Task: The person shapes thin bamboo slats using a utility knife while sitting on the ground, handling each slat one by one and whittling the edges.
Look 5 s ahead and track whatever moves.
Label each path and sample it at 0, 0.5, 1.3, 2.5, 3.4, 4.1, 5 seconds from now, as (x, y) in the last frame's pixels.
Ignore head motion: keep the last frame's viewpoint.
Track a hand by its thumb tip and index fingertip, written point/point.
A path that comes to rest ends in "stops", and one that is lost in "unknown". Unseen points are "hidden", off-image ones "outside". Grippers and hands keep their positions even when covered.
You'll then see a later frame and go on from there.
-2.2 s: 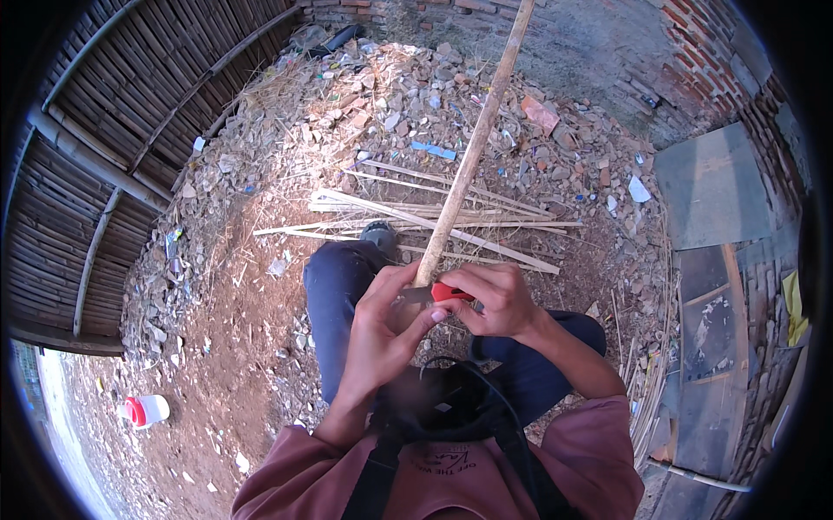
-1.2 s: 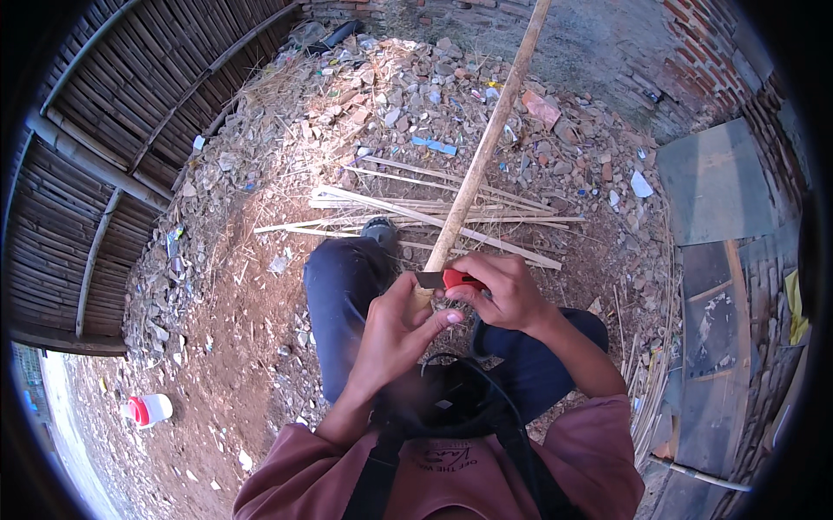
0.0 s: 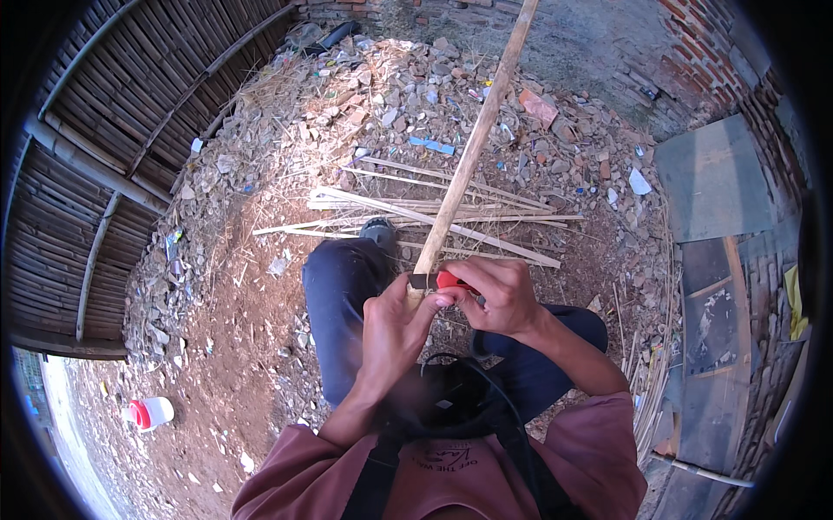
long bamboo slat: (470, 156) (472, 152) (472, 155) (477, 190) (456, 213) (482, 234) (514, 210)
red utility knife: (449, 279) (451, 273) (459, 261) (566, 110) (616, 80) (579, 154) (587, 180)
left hand: (446, 293)/(433, 288) (446, 291)/(428, 291) (439, 297)/(413, 310) (413, 346)/(392, 355) (397, 359)/(376, 364) (397, 357)/(375, 359) (432, 323)/(432, 318)
right hand: (443, 290)/(445, 271) (447, 282)/(449, 260) (450, 268)/(459, 248) (552, 113)/(551, 108) (609, 73)/(608, 77) (558, 138)/(532, 135) (560, 166)/(533, 152)

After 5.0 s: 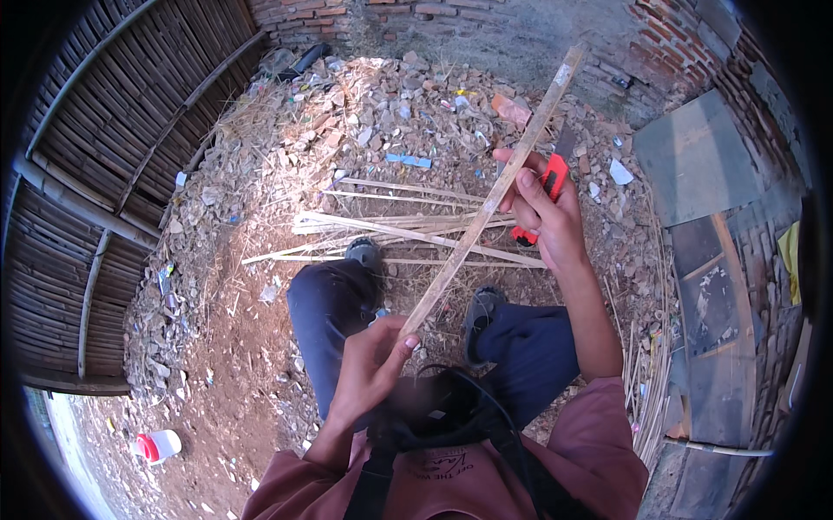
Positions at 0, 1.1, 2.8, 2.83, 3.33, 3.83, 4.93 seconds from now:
long bamboo slat: (483, 218) (447, 169) (446, 179) (447, 183) (449, 222) (454, 235) (438, 283)
red utility knife: (553, 179) (415, 304) (460, 238) (465, 233) (522, 162) (528, 171) (589, 128)
left hand: (414, 337)/(415, 332) (421, 327)/(397, 293) (396, 319)/(389, 319) (396, 322)/(389, 320) (395, 342)/(390, 345) (394, 341)/(388, 332) (384, 370)/(381, 352)
right hand: (523, 169)/(497, 158) (406, 318)/(415, 296) (441, 253)/(453, 233) (445, 247)/(457, 228) (507, 168)/(510, 165) (509, 179)/(515, 168) (579, 129)/(569, 138)

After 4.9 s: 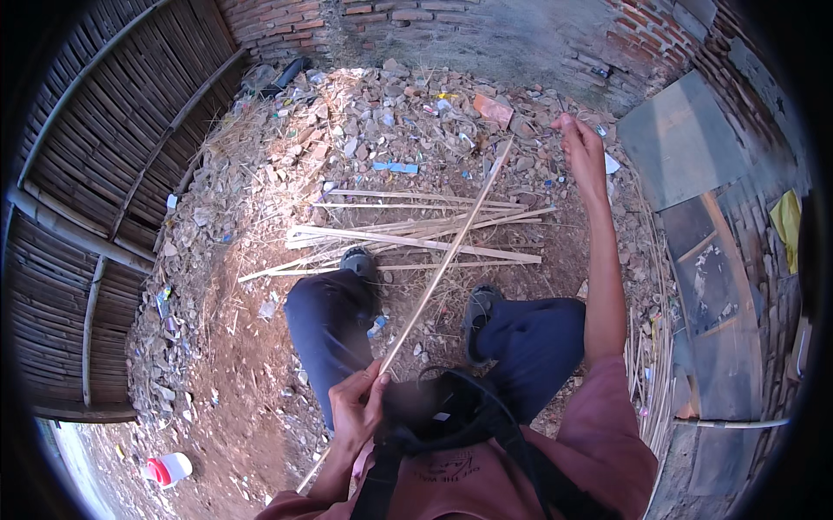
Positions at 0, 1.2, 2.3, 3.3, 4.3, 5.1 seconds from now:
long bamboo slat: (431, 286) (410, 189) (400, 186) (389, 191) (396, 189) (399, 187)
red utility knife: (566, 120) (429, 263) (397, 311) (393, 317) (397, 311) (408, 282)
left hand: (385, 376)/(381, 359) (405, 327)/(381, 293) (398, 333)/(383, 318) (395, 329)/(380, 318) (395, 321)/(378, 332) (392, 314)/(383, 328)
right hand: (556, 121)/(548, 131) (400, 285)/(397, 266) (394, 324)/(399, 306) (394, 325)/(396, 312) (403, 319)/(401, 303) (397, 299)/(410, 278)

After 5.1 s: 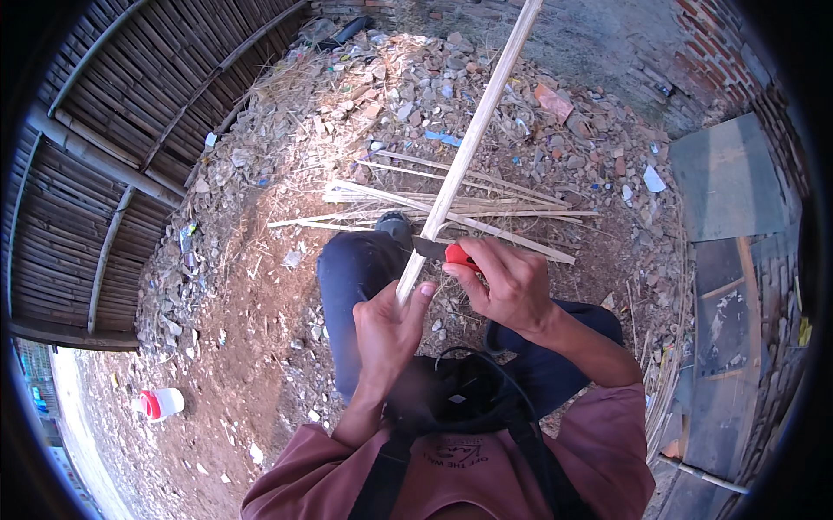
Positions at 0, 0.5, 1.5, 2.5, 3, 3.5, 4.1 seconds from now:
long bamboo slat: (465, 156) (474, 159) (472, 155) (482, 151) (472, 152) (491, 153) (489, 152)
red utility knife: (458, 255) (460, 257) (447, 273) (496, 218) (480, 247) (456, 274) (456, 271)
left hand: (433, 284)/(420, 298) (441, 300)/(421, 301) (449, 286)/(419, 300) (435, 282)/(419, 295) (430, 283)/(414, 301) (456, 289)/(438, 284) (457, 282)/(447, 277)
right hand: (444, 270)/(461, 251) (450, 269)/(464, 248) (443, 284)/(452, 269) (486, 220)/(498, 207) (472, 251)/(478, 230) (448, 283)/(454, 265) (451, 277)/(459, 262)

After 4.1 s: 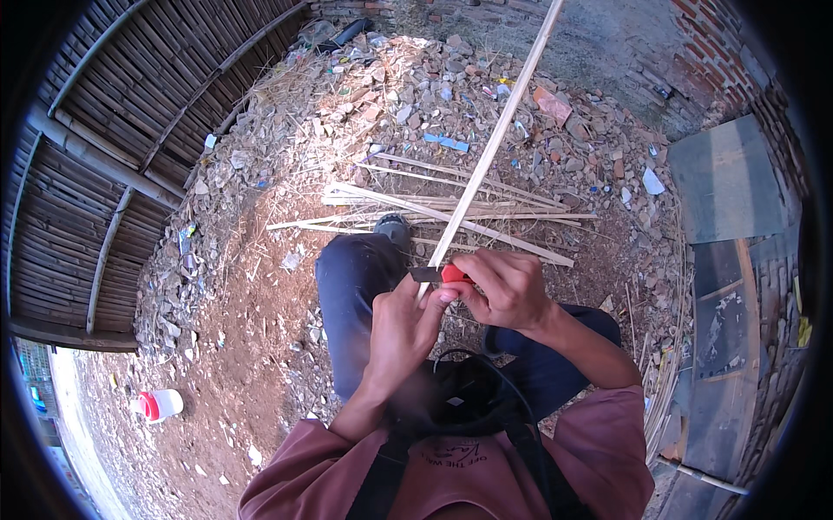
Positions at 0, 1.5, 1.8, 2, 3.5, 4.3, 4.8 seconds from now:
long bamboo slat: (487, 156) (474, 169) (494, 168) (496, 170) (495, 162) (499, 195) (506, 200)
red utility knife: (454, 274) (551, 170) (519, 209) (516, 202) (472, 259) (555, 177) (544, 194)
left hand: (455, 285)/(445, 281) (417, 289)/(411, 308) (427, 283)/(421, 303) (431, 284)/(428, 296) (453, 283)/(428, 301) (431, 301)/(419, 317) (462, 303)/(441, 310)
right hand: (449, 281)/(457, 265) (548, 178)/(541, 174) (502, 215)/(487, 196) (503, 215)/(485, 206) (457, 269)/(472, 251) (542, 180)/(547, 175) (524, 203)/(531, 186)

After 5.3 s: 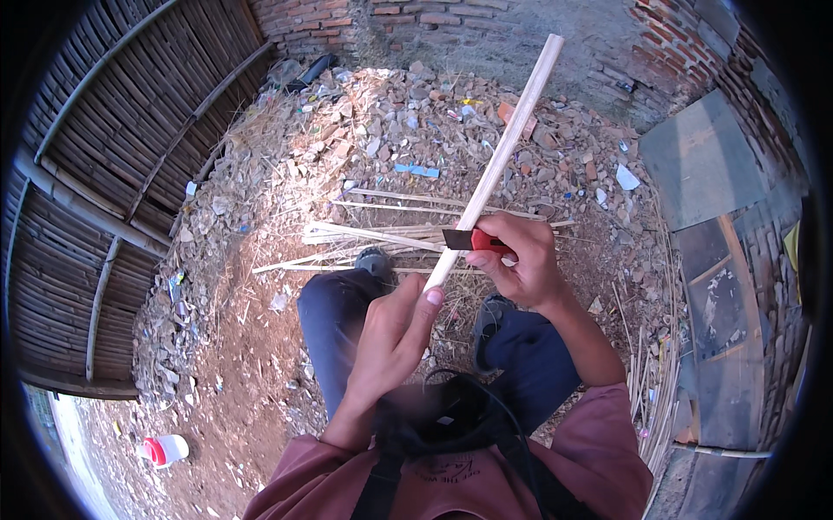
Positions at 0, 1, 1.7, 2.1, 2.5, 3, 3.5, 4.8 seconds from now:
long bamboo slat: (469, 218) (455, 242) (455, 261) (453, 288) (443, 267) (452, 273) (452, 245) (444, 241)
red utility knife: (483, 240) (488, 232) (523, 184) (554, 159) (559, 183) (518, 211) (459, 277) (455, 272)
left hand: (437, 293)/(424, 310) (423, 307)/(420, 329) (424, 328)/(418, 338) (420, 348)/(414, 353) (413, 334)/(405, 346) (446, 314)/(433, 296) (451, 301)/(434, 285) (446, 286)/(432, 281)
right hand: (461, 258)/(469, 230) (474, 240)/(485, 219) (507, 193)/(515, 177) (539, 158)/(542, 151) (554, 161)/(531, 153) (479, 221)/(469, 206) (445, 293)/(456, 267) (445, 276)/(456, 258)

